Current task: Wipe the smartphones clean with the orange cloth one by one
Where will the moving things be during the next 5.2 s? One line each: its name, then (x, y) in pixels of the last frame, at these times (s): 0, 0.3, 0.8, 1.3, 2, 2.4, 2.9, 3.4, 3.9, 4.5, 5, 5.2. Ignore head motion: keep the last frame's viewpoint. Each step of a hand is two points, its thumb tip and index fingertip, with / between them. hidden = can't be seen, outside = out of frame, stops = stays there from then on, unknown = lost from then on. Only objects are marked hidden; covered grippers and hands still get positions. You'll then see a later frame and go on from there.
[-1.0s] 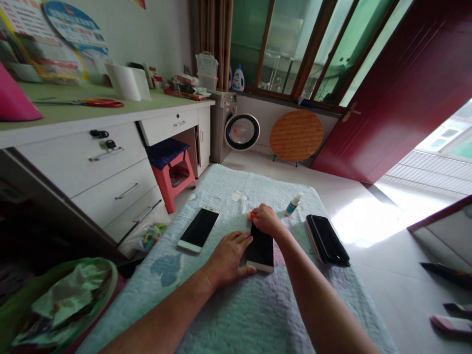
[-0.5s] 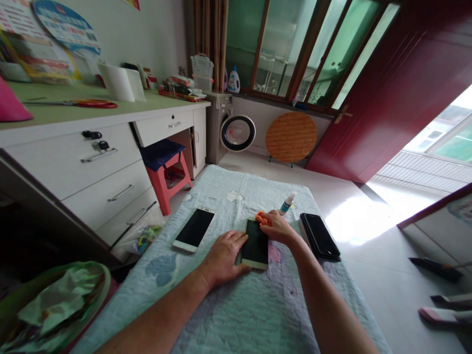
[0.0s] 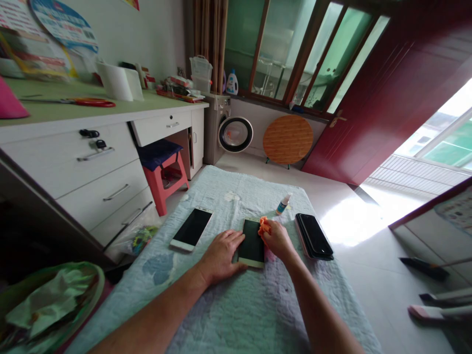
orange cloth: (263, 227) (264, 238) (262, 260) (255, 261) (242, 260) (253, 262) (241, 261) (253, 262) (242, 260) (255, 263) (242, 259) (242, 258)
left hand: (251, 269)/(247, 237) (250, 269)/(247, 237) (247, 268)/(246, 237) (249, 263)/(247, 237) (242, 253)/(247, 238) stops
right hand: (266, 232)/(261, 229) (266, 243)/(262, 237) (266, 267)/(261, 262) (265, 268)/(255, 265) (245, 266)/(243, 260) (263, 273)/(254, 266) (246, 264)/(243, 260) (262, 271)/(254, 265) (247, 266)/(245, 260) (262, 271)/(255, 263) (245, 264)/(244, 258) (244, 264)/(244, 258)

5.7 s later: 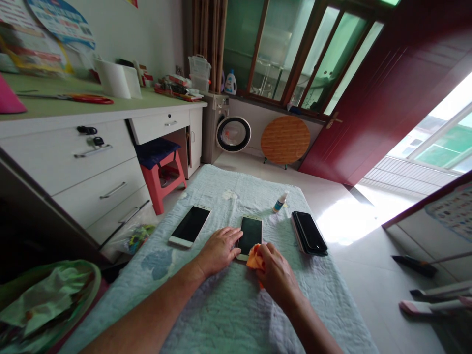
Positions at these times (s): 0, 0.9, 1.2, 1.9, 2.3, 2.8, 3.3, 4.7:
orange cloth: (255, 259) (246, 230) (244, 214) (238, 238) (240, 229) (242, 221) (242, 227) (269, 242)
left hand: (239, 250)/(245, 235) (252, 268)/(260, 266) (251, 274)/(261, 263) (249, 277)/(257, 264) (248, 277)/(255, 264) (251, 275)/(257, 266) (250, 275)/(258, 265) (251, 262)/(250, 239)
right hand: (264, 270)/(257, 260) (252, 232)/(246, 235) (246, 217)/(241, 219) (242, 241)/(236, 247) (232, 249)/(235, 263) (243, 219)/(240, 223) (242, 230)/(239, 234) (268, 237)/(264, 237)

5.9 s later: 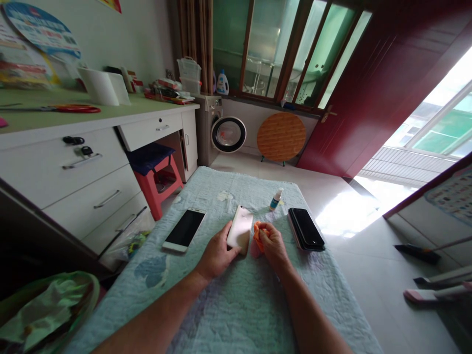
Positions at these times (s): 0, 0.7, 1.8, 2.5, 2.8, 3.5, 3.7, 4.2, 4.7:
orange cloth: (257, 235) (245, 235) (240, 227) (242, 208) (232, 222) (238, 206) (248, 208) (251, 210) (254, 211)
left hand: (239, 248)/(235, 221) (246, 252)/(242, 234) stops
right hand: (257, 229)/(256, 230) (246, 238)/(241, 237) (240, 232)/(238, 236) (241, 211)/(238, 213) (232, 227)/(230, 229) (239, 208)/(237, 211) (247, 209)/(246, 212) (240, 208)/(240, 212) (254, 210)/(253, 214)

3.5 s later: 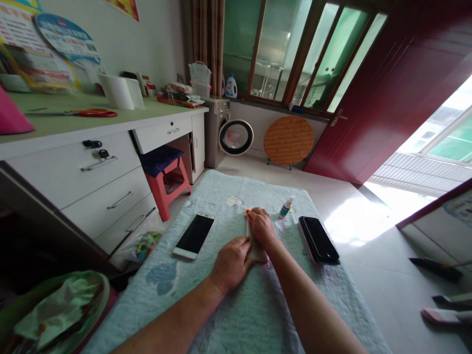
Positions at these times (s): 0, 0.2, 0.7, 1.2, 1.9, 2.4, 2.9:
orange cloth: (248, 212) (258, 215) (261, 217) (263, 218) (264, 259) (263, 263) (245, 258)
left hand: (258, 258)/(256, 245) (252, 259)/(255, 244) (256, 258)/(257, 243) (253, 260)/(255, 244) (255, 260)/(255, 244) (246, 261)/(255, 245) (245, 254)/(258, 245)
right hand: (248, 215)/(246, 218) (257, 216)/(256, 219) (249, 214)/(249, 218) (264, 218)/(262, 221) (269, 257)/(265, 260) (264, 265)/(261, 260) (248, 255)/(248, 252)

